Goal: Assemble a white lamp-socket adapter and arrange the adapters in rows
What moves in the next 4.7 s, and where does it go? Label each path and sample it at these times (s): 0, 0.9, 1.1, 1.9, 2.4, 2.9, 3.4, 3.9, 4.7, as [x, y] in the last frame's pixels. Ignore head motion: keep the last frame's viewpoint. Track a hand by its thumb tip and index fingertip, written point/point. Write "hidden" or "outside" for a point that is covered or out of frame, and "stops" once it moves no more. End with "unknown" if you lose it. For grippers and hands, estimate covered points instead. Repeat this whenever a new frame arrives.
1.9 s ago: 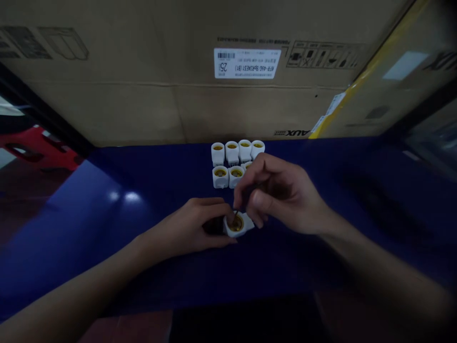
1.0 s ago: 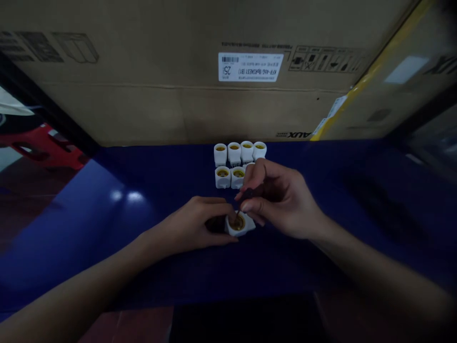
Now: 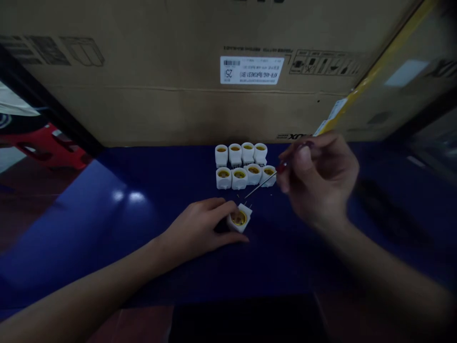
small screwdriver with red and purple handle: [278, 171] [263, 171] [265, 172] [272, 175] [271, 175] [282, 186] [276, 208] [268, 215] [265, 216]
left hand: [248, 242]/[236, 220] [239, 203]/[236, 201] [236, 198]/[235, 202] [238, 189]/[233, 197] [237, 188]/[234, 195] [236, 244]/[248, 205] [241, 240]/[245, 216] stops
right hand: [288, 155]/[300, 157] [255, 169]/[267, 168] [256, 166]/[270, 167] [282, 171]/[298, 167] [281, 170]/[296, 166] [295, 181]/[310, 172] [282, 209]/[297, 196] [269, 223]/[282, 209] [263, 228]/[277, 216]

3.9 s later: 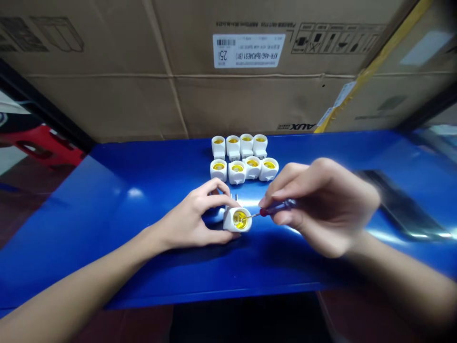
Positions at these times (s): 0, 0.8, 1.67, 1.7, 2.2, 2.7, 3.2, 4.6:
white lamp-socket adapter: [238, 220] [238, 220] [238, 220] [238, 220] [239, 222] [237, 220] [235, 217] [208, 208]
small screwdriver with red and purple handle: [266, 212] [262, 213] [258, 207] [257, 207] [264, 216] [257, 210] [257, 216] [234, 209]
left hand: [237, 236]/[242, 212] [237, 236]/[241, 213] [239, 236]/[242, 214] [239, 236]/[242, 214] [236, 233]/[242, 218] [236, 233]/[233, 221] [236, 229]/[229, 221] [215, 224]/[214, 205]
right hand: [267, 220]/[281, 205] [260, 226]/[275, 213] [268, 220]/[259, 193] [268, 219]/[260, 196] [260, 220]/[285, 221] [267, 220]/[254, 206] [251, 225]/[268, 225] [245, 208]/[250, 215]

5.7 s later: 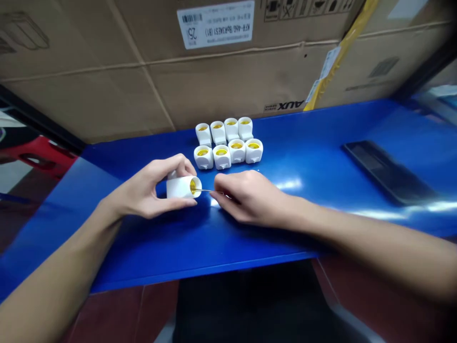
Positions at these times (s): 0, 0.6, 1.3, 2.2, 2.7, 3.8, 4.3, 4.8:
white lamp-socket adapter: [184, 189] [185, 195] [191, 205] [185, 198] [195, 211] [186, 162] stops
small screwdriver with red and purple handle: [214, 192] [218, 195] [222, 201] [217, 193] [223, 198] [267, 141] [263, 161] [263, 161]
left hand: [195, 205]/[192, 186] [194, 207]/[195, 189] [207, 220]/[201, 203] [202, 211]/[197, 193] [206, 221]/[204, 213] [189, 160]/[188, 149] [202, 173]/[196, 148] [153, 114]/[177, 111]
right hand: [215, 193]/[222, 202] [212, 197]/[226, 207] [227, 205]/[230, 213] [206, 200]/[221, 199] [218, 207]/[220, 212] [271, 140]/[270, 136] [261, 138]/[258, 141] unknown

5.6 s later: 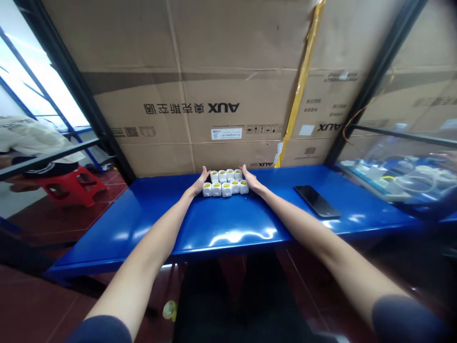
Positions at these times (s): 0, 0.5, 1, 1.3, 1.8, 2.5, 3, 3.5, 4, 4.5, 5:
white lamp-socket adapter: [207, 190] [207, 190] [207, 190] [207, 190] [207, 190] [207, 190] [207, 189] [199, 189] [196, 190] [199, 190] [203, 191]
left hand: [203, 164]/[215, 169] [191, 161]/[200, 166] [196, 170]/[190, 175] [195, 170]/[189, 176] [192, 166]/[196, 169] [195, 167]/[192, 174] [213, 187]/[211, 178] [198, 195]/[204, 184] [195, 193]/[203, 183] [199, 194]/[204, 185] [210, 195]/[212, 185]
right hand: [241, 163]/[237, 168] [250, 159]/[242, 162] [249, 160]/[245, 168] [251, 162]/[251, 171] unknown

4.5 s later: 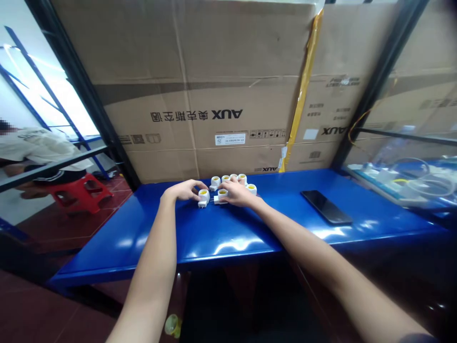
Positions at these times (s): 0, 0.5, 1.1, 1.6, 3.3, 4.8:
left hand: [204, 201]/[209, 191] [215, 202]/[216, 192] [220, 198]/[217, 191] [220, 197]/[218, 191] [227, 198]/[224, 190] [227, 191]/[220, 188]
right hand: [221, 199]/[217, 191] [222, 196]/[219, 190] [232, 186]/[229, 184] [229, 195]/[228, 191] [241, 192]/[239, 190] [240, 179]/[242, 183]

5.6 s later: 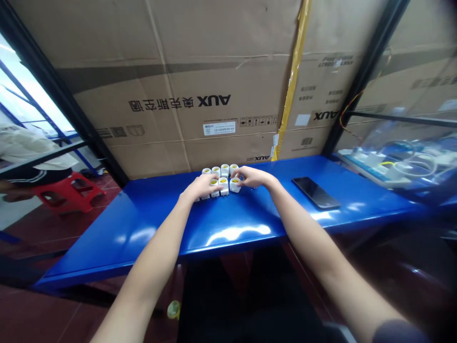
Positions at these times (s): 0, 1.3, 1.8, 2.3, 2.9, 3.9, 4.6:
white lamp-socket adapter: [196, 198] [172, 196] [153, 204] stops
white lamp-socket adapter: [205, 194] [187, 199] [162, 196] stops
white lamp-socket adapter: [214, 189] [196, 195] [179, 198] [174, 192] stops
white lamp-socket adapter: [224, 187] [204, 191] [187, 193] [186, 191] [185, 187] hidden hidden
white lamp-socket adapter: [235, 185] [213, 186] [196, 189] stops
white lamp-socket adapter: [206, 172] [206, 172] [196, 176] [206, 174] [214, 179] [207, 187] [206, 174]
white lamp-socket adapter: [216, 171] [216, 171] [206, 175] [216, 174] [223, 176] [217, 185] [216, 173]
white lamp-socket adapter: [225, 170] [225, 170] [225, 170] [226, 172] [240, 175] [229, 185] [233, 172]
white lamp-socket adapter: [234, 170] [234, 171] [225, 172] [234, 173] [240, 177] [236, 183] [236, 169]
left hand: [225, 187]/[221, 181] [215, 186]/[213, 179] [203, 177]/[201, 171] [207, 174]/[208, 172] [222, 176]/[222, 174] [214, 188]/[213, 180] [212, 176]/[212, 170]
right hand: [237, 185]/[232, 180] [238, 164]/[234, 167] [230, 172]/[227, 167] [231, 172]/[226, 170] [235, 175]/[232, 171] [228, 187]/[226, 180] [229, 175]/[227, 168]

